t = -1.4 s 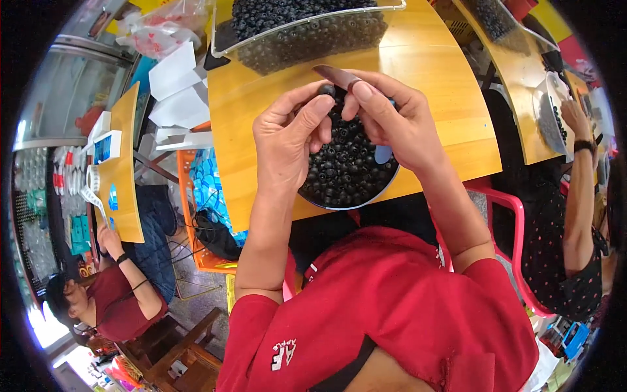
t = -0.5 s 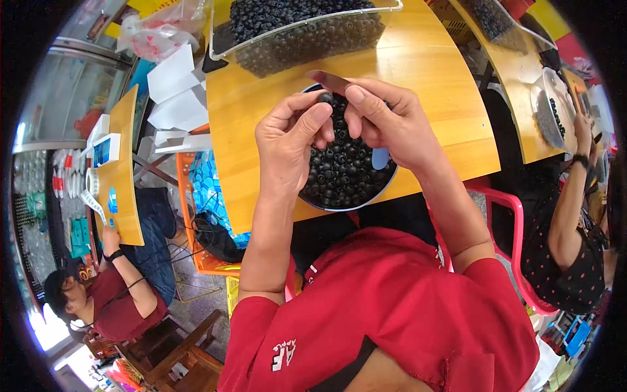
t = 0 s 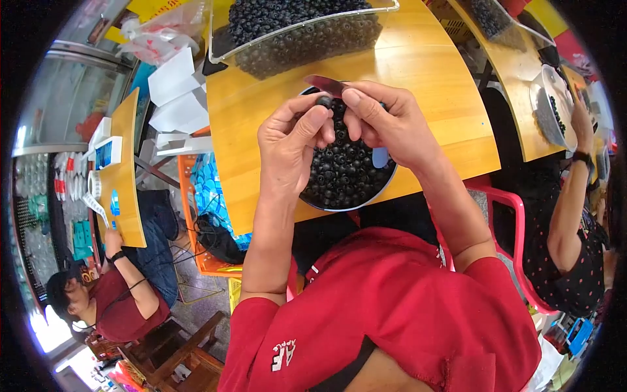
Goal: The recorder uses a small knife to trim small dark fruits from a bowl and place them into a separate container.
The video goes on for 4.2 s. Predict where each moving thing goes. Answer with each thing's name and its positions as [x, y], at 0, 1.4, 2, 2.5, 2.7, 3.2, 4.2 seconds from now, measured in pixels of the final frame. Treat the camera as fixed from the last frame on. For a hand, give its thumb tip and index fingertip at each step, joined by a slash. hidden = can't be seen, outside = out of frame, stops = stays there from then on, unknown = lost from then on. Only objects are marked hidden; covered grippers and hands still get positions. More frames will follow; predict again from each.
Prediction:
small knife with blue handle: [343, 91] [340, 105] [342, 104] [343, 109] [344, 116] [339, 114] [355, 86]
small dark round fruit: [323, 102] [323, 113] [322, 113] [327, 123] [325, 126] [325, 121] [325, 112]
left hand: [318, 109]/[324, 97] [305, 115]/[325, 102] [307, 115]/[322, 102] [310, 126]/[321, 110] [312, 128]/[322, 112] [297, 118]/[323, 104] [319, 120]/[325, 97]
right hand: [351, 93]/[331, 94] [352, 105]/[320, 77] [354, 102]/[321, 92] [357, 112]/[321, 102] [355, 113]/[317, 103] [354, 110]/[315, 98] [364, 89]/[333, 84]

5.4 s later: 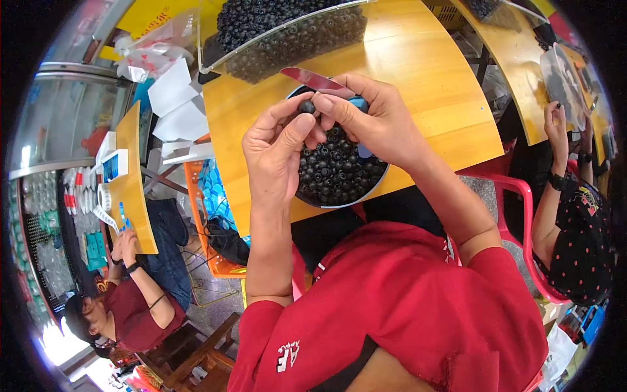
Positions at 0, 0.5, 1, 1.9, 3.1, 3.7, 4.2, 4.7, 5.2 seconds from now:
small knife with blue handle: [341, 92] [320, 99] [317, 99] [321, 99] [330, 98] [351, 90] [343, 93] [340, 95] [380, 60]
left hand: [307, 117]/[308, 97] [294, 116]/[297, 96] [292, 122]/[302, 103] [290, 121]/[304, 108] [294, 111]/[313, 105] [310, 114]/[318, 95] [301, 115]/[315, 93] [307, 120]/[310, 104] [309, 116]/[317, 121]
right hand: [323, 101]/[315, 98] [333, 105]/[310, 83] [328, 104]/[306, 91] [330, 102]/[305, 96] [340, 100]/[312, 91] [332, 93]/[317, 89] [328, 102]/[313, 91] [318, 104]/[308, 97] [365, 63]/[347, 59]

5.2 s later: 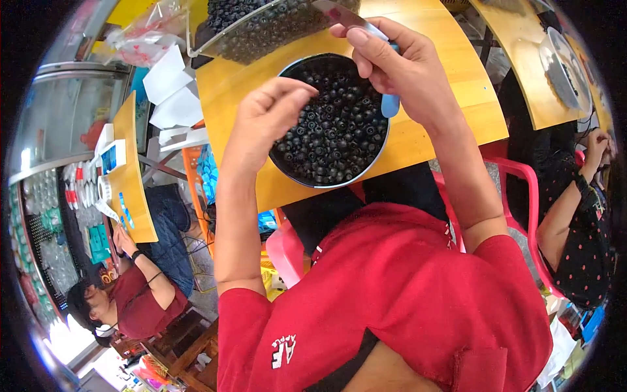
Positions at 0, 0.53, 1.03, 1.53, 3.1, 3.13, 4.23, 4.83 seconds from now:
small knife with blue handle: [370, 31] [372, 38] [346, 60] [336, 62] [325, 49] [324, 51] [303, 77] [306, 70]
small dark round fruit: hidden hidden [308, 77] [306, 77] [293, 79] [291, 79] [285, 87] [288, 79]
left hand: [299, 94]/[308, 99] [348, 111]/[345, 100] [302, 88]/[301, 70] [311, 91]/[304, 71] [293, 86]/[296, 71] [288, 85]/[293, 72] [276, 97]/[280, 79] [283, 89]/[283, 68]
right hand: [353, 34]/[336, 33] [359, 39]/[339, 37] [327, 62]/[323, 73] [321, 70]/[315, 81] [328, 56]/[312, 52] [329, 53]/[311, 49] [307, 79]/[286, 71] [311, 71]/[289, 70]

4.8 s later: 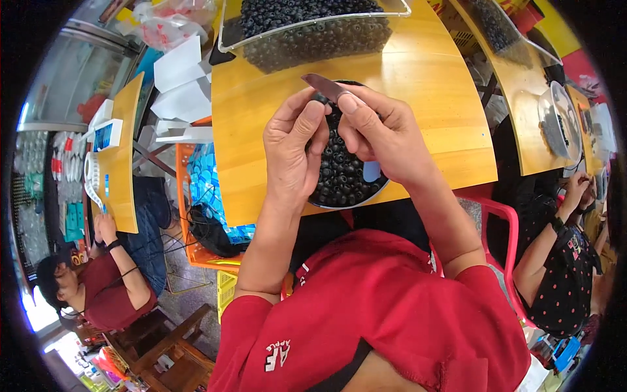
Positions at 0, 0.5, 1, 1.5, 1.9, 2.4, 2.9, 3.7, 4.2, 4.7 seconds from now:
small knife with blue handle: [341, 95] [340, 94] [344, 93] [344, 96] [343, 100] [366, 99] [375, 96] [353, 90] [337, 119] [360, 102]
small dark round fruit: [319, 99] [314, 101] [318, 97] [315, 100] [314, 106] [330, 112] [328, 111] [321, 117] [317, 112] [314, 106]
left hand: [314, 108]/[316, 87] [305, 109]/[314, 90] [311, 105]/[319, 86] [305, 106]/[317, 87] [302, 116]/[317, 92] [319, 120]/[333, 96] [322, 116]/[332, 97] [319, 125]/[328, 104] [314, 124]/[323, 111] [303, 114]/[320, 96]
right hand: [347, 98]/[323, 90] [349, 96]/[325, 100] [352, 99]/[326, 100] [352, 101]/[324, 90] [353, 106]/[327, 97] [343, 106]/[337, 102] [357, 99]/[347, 75] [351, 95]/[333, 77] [345, 118]/[320, 103] [343, 108]/[335, 83]

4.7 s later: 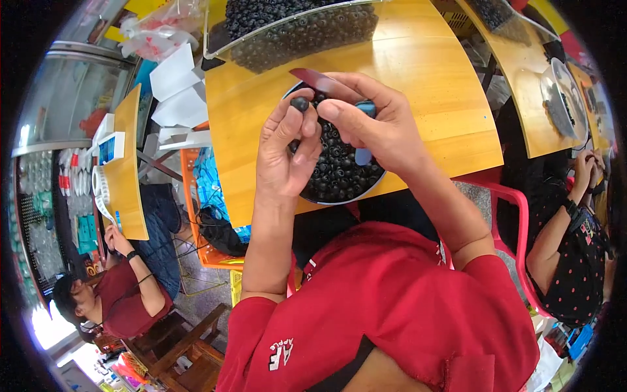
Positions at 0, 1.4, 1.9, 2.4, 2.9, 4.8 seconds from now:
small knife with blue handle: [346, 95] [389, 65] [360, 85] [359, 87] [367, 84] [345, 95]
left hand: [289, 113]/[306, 92] [352, 141]/[350, 130] [333, 115]/[331, 93] [337, 111]/[331, 95] [330, 107]/[329, 90] [321, 112]/[323, 100]
right hand: [327, 103]/[319, 78] [388, 71]/[368, 65] [352, 87]/[331, 82] [350, 91]/[330, 81] [353, 88]/[336, 76] [357, 93]/[329, 85]

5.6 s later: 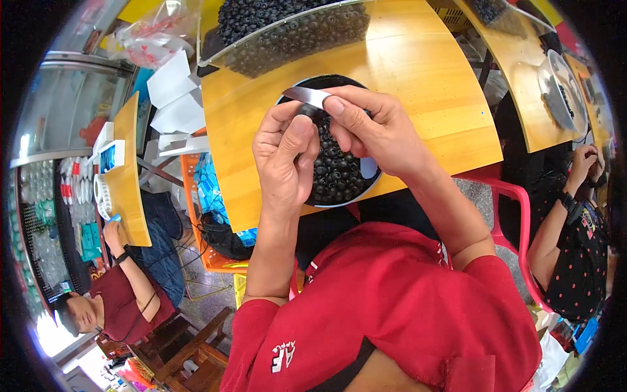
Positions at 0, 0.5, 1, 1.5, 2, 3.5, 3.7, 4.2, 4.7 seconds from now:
small knife with blue handle: [325, 101] [326, 97] [324, 100] [328, 94] [329, 98] [324, 92] [324, 91] [324, 96] [331, 130]
small dark round fruit: [307, 111] [305, 105] [301, 107] [302, 102] [315, 113] [300, 100] [299, 102] [301, 102] [308, 135]
left hand: [298, 120]/[301, 104] [300, 113]/[304, 96] [294, 116]/[301, 95] [291, 112]/[307, 97] [302, 122]/[312, 103] [289, 107]/[310, 113] [284, 108]/[307, 109] [289, 109]/[310, 111] [295, 146]/[303, 126]
right hand: [333, 101]/[310, 96] [335, 98]/[311, 92] [332, 101]/[308, 97] [337, 97]/[312, 104] [339, 100]/[316, 99] [331, 96]/[308, 83] [334, 96]/[305, 87] [332, 98]/[308, 84] [343, 131]/[304, 120]

